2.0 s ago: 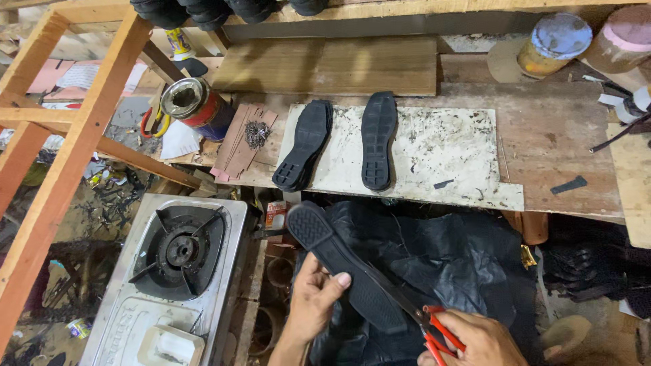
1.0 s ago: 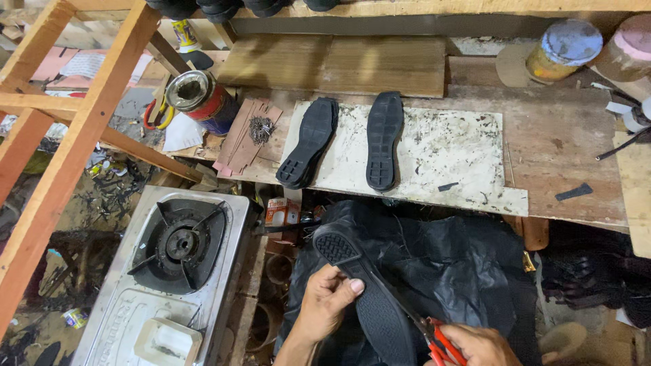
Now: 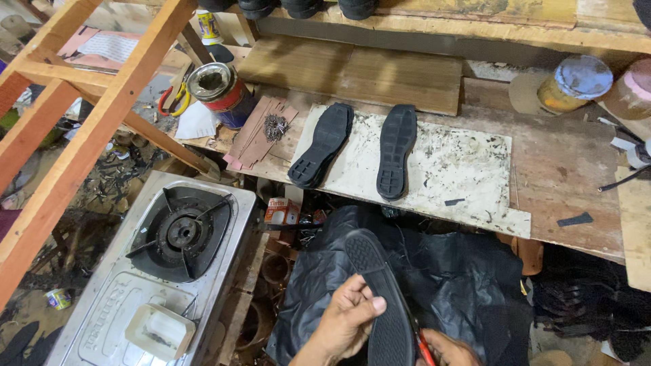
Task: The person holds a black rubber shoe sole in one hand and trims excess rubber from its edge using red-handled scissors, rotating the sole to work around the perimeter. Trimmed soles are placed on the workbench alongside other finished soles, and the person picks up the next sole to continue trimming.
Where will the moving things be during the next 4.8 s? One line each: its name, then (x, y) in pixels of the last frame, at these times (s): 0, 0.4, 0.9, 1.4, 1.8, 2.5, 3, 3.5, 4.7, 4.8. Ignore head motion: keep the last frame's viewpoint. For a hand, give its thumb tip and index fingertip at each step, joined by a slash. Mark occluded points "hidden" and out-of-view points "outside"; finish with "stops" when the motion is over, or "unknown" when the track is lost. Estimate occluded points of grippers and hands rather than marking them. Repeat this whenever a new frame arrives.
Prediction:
red-handled scissors: (418, 337) (419, 331) (413, 328) (409, 319) (417, 318) (401, 306) (417, 322) (424, 313) (478, 262) (488, 239)
black rubber shoe sole: (384, 300) (386, 300) (383, 299) (383, 303) (373, 308) (373, 293) (368, 291) (379, 294) (373, 275) (374, 259)
left hand: (382, 302)/(383, 281) (386, 304)/(385, 272) (375, 292)/(379, 267) (377, 300)/(380, 273) (356, 274)/(366, 265) (356, 272)/(362, 263) (360, 290)/(367, 278) (372, 294)/(378, 287) (369, 280)/(388, 256) (370, 254)/(387, 232)
right hand: (403, 348)/(394, 318) (405, 342)/(392, 323) (405, 339)/(400, 314) (404, 334)/(406, 313) (409, 345)/(406, 322) (399, 334)/(408, 300) (431, 342)/(430, 323) (436, 346)/(441, 300) (481, 293)/(485, 277) (486, 265)/(494, 257)

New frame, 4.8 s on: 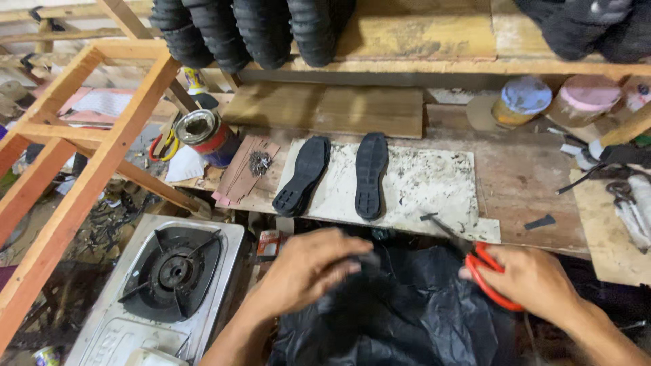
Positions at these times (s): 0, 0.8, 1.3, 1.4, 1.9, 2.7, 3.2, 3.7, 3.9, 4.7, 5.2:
red-handled scissors: (468, 248) (486, 191) (487, 190) (488, 191) (489, 190) (414, 275) (421, 289) (435, 293) (429, 297) (436, 314) (411, 293)
black rubber shoe sole: (356, 274) (371, 173) (370, 174) (370, 173) (355, 188) (347, 282) (352, 295) (355, 299) (358, 302) (357, 312) (369, 322)
left hand: (352, 270)/(365, 248) (371, 220)/(371, 205) (381, 219)/(373, 204) (382, 216)/(373, 203) (331, 229)/(334, 207) (350, 285)/(352, 268) (354, 300)/(357, 285) (354, 305)/(354, 299) (357, 308)/(358, 305) (354, 321)/(349, 315) (367, 334)/(363, 325)
right hand: (469, 273)/(477, 265) (478, 199)/(492, 194) (478, 199)/(494, 193) (478, 200)/(495, 191) (479, 198)/(497, 191) (426, 309)/(425, 271) (440, 323)/(431, 290) (451, 337)/(445, 297) (453, 341)/(437, 297) (469, 350)/(466, 326) (425, 341)/(421, 314)

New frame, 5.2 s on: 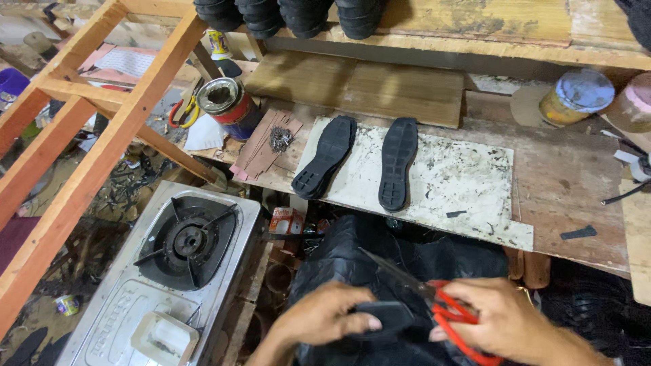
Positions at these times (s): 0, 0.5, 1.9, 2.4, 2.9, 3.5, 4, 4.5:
red-handled scissors: (427, 292) (462, 221) (521, 192) (530, 188) (507, 215) (412, 310) (412, 320) (412, 324)
black rubber shoe sole: (382, 318) (406, 288) (402, 159) stops
black rubber shoe sole: (327, 157) (327, 157) (327, 157) (330, 154) (349, 247) (329, 247) (344, 262) (342, 265)
left hand: (378, 328)/(374, 318) (355, 321)/(370, 305) (411, 195)/(403, 174) (320, 171)/(308, 160) (355, 264)/(359, 250) (340, 272)/(336, 248) (343, 282)/(345, 257) (348, 276)/(346, 260)
right hand: (437, 342)/(435, 314) (447, 255)/(464, 241) (494, 202)/(513, 198) (501, 198)/(515, 195) (477, 231)/(491, 222) (418, 341)/(417, 306) (416, 359)/(417, 323) (414, 359)/(415, 322)

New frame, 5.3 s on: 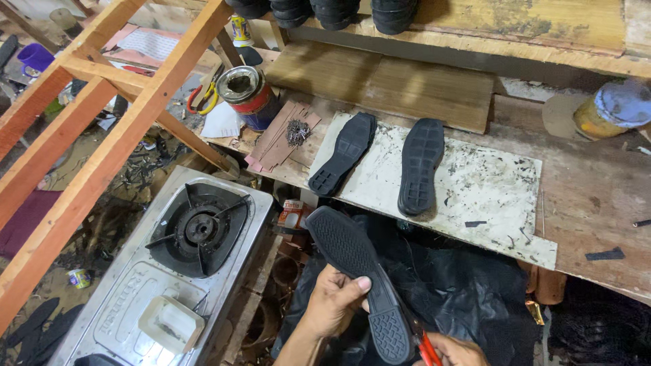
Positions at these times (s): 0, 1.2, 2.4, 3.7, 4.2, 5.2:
red-handled scissors: (419, 333) (430, 324) (412, 304) (416, 311) (420, 312) (446, 323)
black rubber shoe sole: (366, 282) (382, 281) (383, 294) (379, 294) (377, 293) (368, 300)
left hand: (367, 280)/(367, 261) (365, 268)/(364, 243) (368, 287)/(377, 267) (363, 281)/(373, 268) (362, 278)/(373, 268) (361, 295)/(371, 289)
right hand: (413, 356)/(410, 326) (413, 345)/(422, 315) (407, 341)/(420, 301) (410, 349)/(423, 305) (414, 348)/(427, 312) outside/(457, 332)

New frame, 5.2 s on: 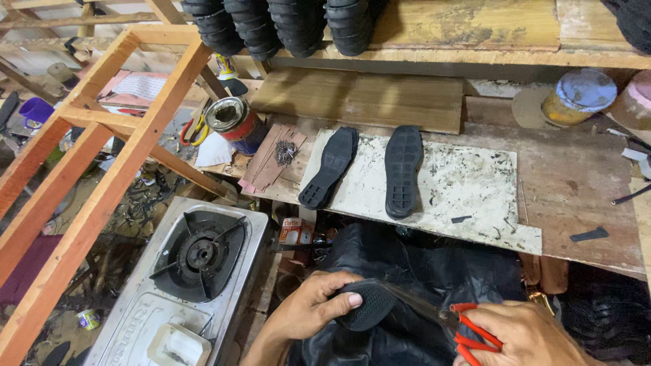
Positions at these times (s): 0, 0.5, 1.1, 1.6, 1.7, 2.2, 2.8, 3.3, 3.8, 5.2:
red-handled scissors: (449, 320) (448, 321) (413, 289) (415, 303) (418, 308) (415, 315) (423, 329) (420, 327) (419, 334) (422, 341)
black rubber shoe sole: (365, 304) (368, 309) (397, 315) (348, 284) (322, 275) (323, 274) (329, 279) (333, 281) (334, 283) (342, 290)
left hand: (359, 300)/(369, 294) (362, 306)/(373, 297) (390, 323)/(396, 302) (354, 298)/(356, 278) (341, 288)/(339, 270) (336, 285)/(330, 267) (338, 292)/(335, 272) (343, 295)/(340, 275) (342, 298)/(341, 277) (332, 291)/(336, 273)
right hand: (466, 363)/(461, 329) (465, 364)/(466, 332) (415, 327)/(422, 308) (411, 340)/(416, 314) (416, 348)/(421, 311) (413, 360)/(417, 302) (426, 365)/(426, 325) outside/(421, 316) outside/(420, 323) outside/(428, 344)

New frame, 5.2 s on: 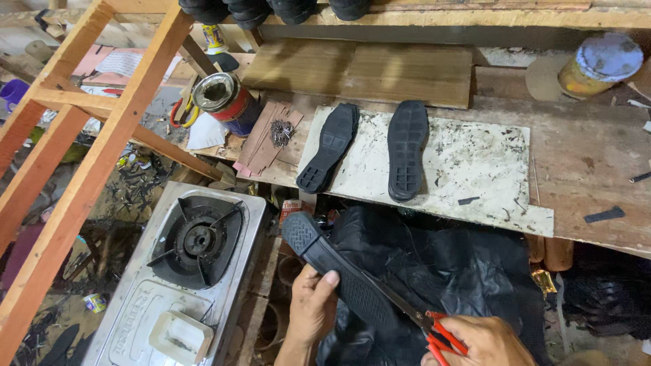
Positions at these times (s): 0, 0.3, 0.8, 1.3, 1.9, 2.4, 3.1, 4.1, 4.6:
red-handled scissors: (425, 322) (422, 317) (423, 317) (417, 323) (410, 321) (414, 316) (400, 295) (421, 310) (443, 328)
black rubber shoe sole: (344, 274) (349, 282) (351, 286) (370, 296) (364, 294) (379, 305) (373, 293) (375, 305) (377, 310)
left hand: (333, 276)/(337, 257) (347, 282)/(343, 262) (347, 282)/(344, 262) (367, 299)/(365, 272) (360, 286)/(360, 263) (369, 297)/(373, 270) (364, 286)/(374, 274) (371, 307)/(380, 291) (372, 319)/(380, 295)
right hand: (429, 359)/(431, 325) (425, 357)/(427, 312) (428, 354)/(426, 311) (419, 360)/(420, 315) (412, 355)/(412, 317) (418, 344)/(417, 327) (392, 333)/(404, 285) (428, 357)/(430, 301) outside/(461, 335)

